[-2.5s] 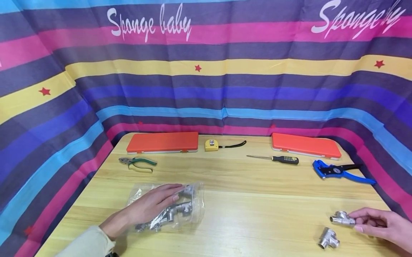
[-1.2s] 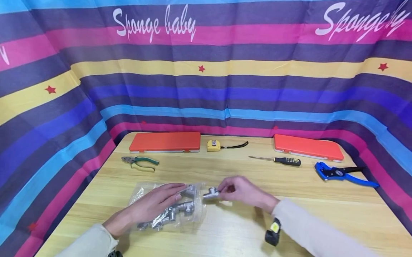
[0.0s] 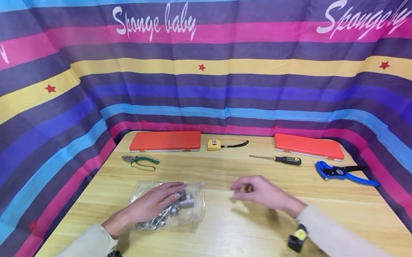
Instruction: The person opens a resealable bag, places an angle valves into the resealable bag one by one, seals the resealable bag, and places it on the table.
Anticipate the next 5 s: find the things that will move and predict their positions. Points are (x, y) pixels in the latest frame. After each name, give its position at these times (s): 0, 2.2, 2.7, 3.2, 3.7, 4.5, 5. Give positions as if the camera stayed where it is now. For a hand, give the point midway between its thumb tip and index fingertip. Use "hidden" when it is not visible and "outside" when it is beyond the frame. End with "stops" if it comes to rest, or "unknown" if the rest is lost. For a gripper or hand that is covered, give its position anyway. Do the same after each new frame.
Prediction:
clear resealable bag of valves: (169, 206) (168, 207) (168, 207) (168, 208) (168, 208) (172, 209) (185, 204)
silver angle valve: hidden (247, 196) (198, 203) (188, 212) (188, 212) hidden hidden
left hand: (181, 192) (181, 192) (182, 192) (181, 192) (183, 192) (199, 189) (199, 172)
right hand: (233, 197) (254, 199) (204, 207) (195, 214) (196, 225) (197, 237) (223, 211)

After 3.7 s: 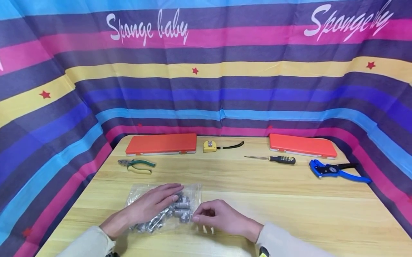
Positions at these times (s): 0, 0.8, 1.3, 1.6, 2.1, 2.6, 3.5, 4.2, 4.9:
clear resealable bag of valves: (164, 209) (167, 211) (181, 205) (198, 198) (235, 180) (239, 185) (238, 187) (235, 187) (235, 188)
left hand: (179, 194) (195, 190) (194, 173) (199, 163) (206, 157) (209, 165) (214, 165) stops
right hand: (191, 225) (192, 237) (219, 211) (240, 189) (270, 156) (275, 160) (250, 150) (220, 162) (217, 163)

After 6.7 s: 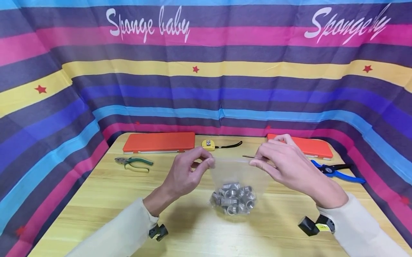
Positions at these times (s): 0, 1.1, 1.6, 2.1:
clear resealable bag of valves: (236, 187) (239, 186) (238, 189) (240, 207)
right hand: (253, 166) (281, 167) (281, 167) (271, 169)

